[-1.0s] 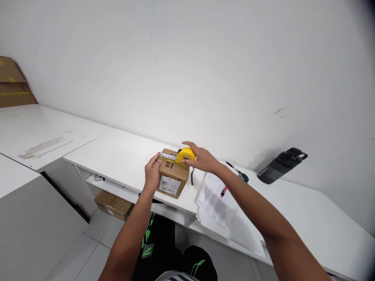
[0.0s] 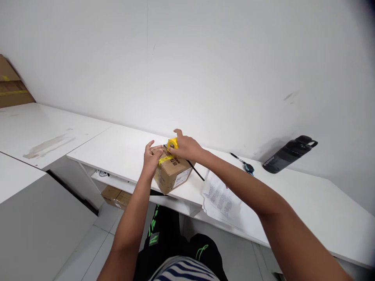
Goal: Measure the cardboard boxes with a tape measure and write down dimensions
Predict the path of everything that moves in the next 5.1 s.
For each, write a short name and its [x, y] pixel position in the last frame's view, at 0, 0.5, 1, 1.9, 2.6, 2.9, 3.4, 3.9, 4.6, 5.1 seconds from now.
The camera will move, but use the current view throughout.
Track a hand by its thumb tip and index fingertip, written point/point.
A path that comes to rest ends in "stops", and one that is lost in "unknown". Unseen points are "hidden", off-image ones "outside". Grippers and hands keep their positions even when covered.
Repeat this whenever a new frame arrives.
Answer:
small cardboard box with yellow tape and white label: [172, 169] [172, 169] [170, 169] [168, 182] [170, 179] [170, 179] [191, 175] [188, 167] [188, 160] [187, 156]
yellow tape measure: [172, 144] [194, 166] [182, 141] [156, 158] [201, 177] [206, 178] [186, 151] [248, 165] [270, 189] [272, 189]
left hand: [162, 150]/[155, 141] [162, 150]/[157, 144] [155, 152]/[149, 146] [152, 173]/[147, 160] [154, 169]/[152, 159] [155, 170]/[153, 160] [178, 165]/[173, 155] [174, 164]/[171, 156] [179, 158]/[179, 154] [179, 153]/[178, 150]
right hand: [170, 149]/[174, 132] [191, 172]/[194, 152] [178, 143]/[189, 127] [153, 163]/[150, 148] [201, 183]/[196, 167] [206, 184]/[200, 167] [185, 160]/[183, 146] [244, 166]/[250, 159] [275, 186]/[276, 196] [238, 174]/[232, 170]

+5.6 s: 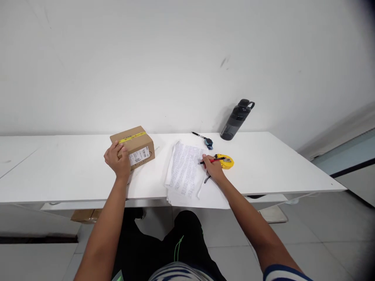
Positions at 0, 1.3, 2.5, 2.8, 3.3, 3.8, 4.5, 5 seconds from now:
small cardboard box with yellow tape and white label: [134, 148] [136, 145] [137, 146] [138, 150] [143, 166] [146, 181] [149, 189] [148, 183]
yellow tape measure: [225, 162] [225, 162] [225, 162] [225, 162] [222, 163] [218, 151] [123, 166] [180, 171]
red and black pen: [212, 160] [216, 159] [216, 160] [213, 164] [185, 158] stops
left hand: [125, 149]/[124, 146] [126, 147]/[125, 143] [126, 146]/[126, 144] [122, 149]/[125, 146] [121, 157]/[125, 162] [123, 178]/[126, 169] stops
right hand: [206, 155]/[203, 163] [206, 157]/[206, 165] [207, 157]/[206, 165] [205, 159]/[203, 162] [223, 159]/[230, 158] [211, 149]/[225, 145] [123, 173]/[118, 157] [180, 180]/[178, 162]

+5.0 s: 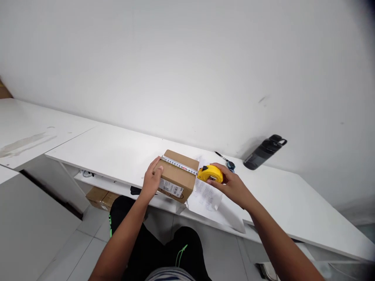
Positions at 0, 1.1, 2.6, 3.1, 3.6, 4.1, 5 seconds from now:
small cardboard box with yellow tape and white label: [178, 176] [159, 166] [164, 167] [164, 167] [163, 167] [162, 167] hidden
yellow tape measure: [210, 174] [168, 142] [185, 169] [186, 169] [185, 169] [183, 167] [146, 151]
left hand: [160, 166]/[161, 158] [154, 170]/[140, 164] [150, 151]/[156, 148] stops
right hand: [210, 181]/[209, 167] [164, 144]/[169, 135] [182, 174]/[184, 159] [182, 173]/[185, 159] [182, 173]/[184, 159] [180, 172]/[182, 158] [147, 155]/[147, 140]

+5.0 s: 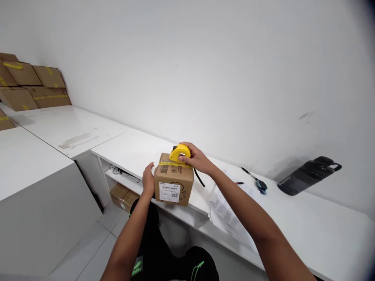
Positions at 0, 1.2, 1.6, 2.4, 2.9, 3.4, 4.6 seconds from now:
small cardboard box with yellow tape and white label: hidden [186, 176] [186, 173] [183, 173] [184, 173] [189, 153] [189, 153]
yellow tape measure: [180, 153] [188, 154] [209, 160] [196, 156] [184, 150] [228, 190] [232, 186]
red and black pen: [240, 183] [240, 183] [240, 183] [240, 183] [240, 183] [240, 183] [274, 202]
right hand: [180, 156]/[179, 143] [190, 159]/[186, 147] [211, 165]/[206, 155] [197, 161]/[194, 149] [181, 153]/[182, 140] [233, 198]/[237, 183] [263, 186]/[258, 194]

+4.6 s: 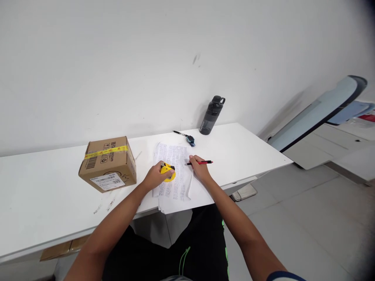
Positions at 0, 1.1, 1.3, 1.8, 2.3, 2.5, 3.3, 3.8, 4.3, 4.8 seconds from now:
small cardboard box with yellow tape and white label: [108, 164] [108, 164] [108, 164] [108, 164] [108, 164] [108, 164] [108, 164] [108, 164] [117, 177] [117, 174]
yellow tape measure: [168, 173] [168, 172] [169, 173] [168, 172] [169, 172] [168, 172] [181, 194] [119, 193] [77, 162] [99, 159]
red and black pen: [200, 162] [200, 162] [200, 162] [200, 162] [201, 162] [201, 162] [191, 175] [187, 191] stops
left hand: [173, 171]/[166, 171] [173, 172]/[167, 171] [173, 172]/[168, 171] [174, 171]/[167, 170] [174, 170]/[167, 171] [174, 171]/[167, 171] [187, 193]/[179, 188] [88, 214]/[109, 177] [82, 174]/[78, 165] [81, 175]/[83, 165]
right hand: [189, 156]/[189, 163] [189, 159]/[190, 166] [190, 159]/[190, 166] [190, 159]/[191, 166] [192, 158]/[194, 166] [192, 159]/[194, 166] [191, 170]/[184, 166] [115, 211]/[118, 177] [74, 168]/[65, 158] [96, 164]/[87, 155]

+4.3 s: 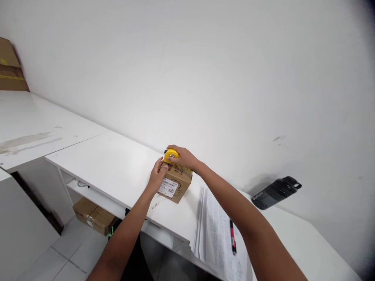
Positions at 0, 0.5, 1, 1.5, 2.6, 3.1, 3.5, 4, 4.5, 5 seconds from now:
small cardboard box with yellow tape and white label: [175, 181] [177, 179] [177, 176] [178, 176] [184, 186] [184, 188] [185, 185] [184, 185] [183, 187] [168, 191]
yellow tape measure: [171, 156] [183, 162] [207, 171] [207, 170] [187, 157] [182, 157] [209, 187] [207, 182] [184, 157] [175, 171]
left hand: [167, 165]/[164, 157] [165, 165]/[166, 159] [166, 164]/[168, 158] [166, 163]/[168, 157] [172, 169]/[162, 160] [174, 165]/[179, 162] [174, 165]/[179, 162] [173, 165]/[177, 161] [167, 166]/[168, 161] [149, 171]/[149, 169]
right hand: [169, 158]/[166, 150] [180, 165]/[177, 156] [206, 174]/[201, 166] [206, 174]/[201, 165] [185, 158]/[188, 152] [180, 160]/[182, 154] [206, 189]/[207, 179] [205, 183]/[206, 175] [183, 161]/[185, 151] [171, 175]/[171, 163]

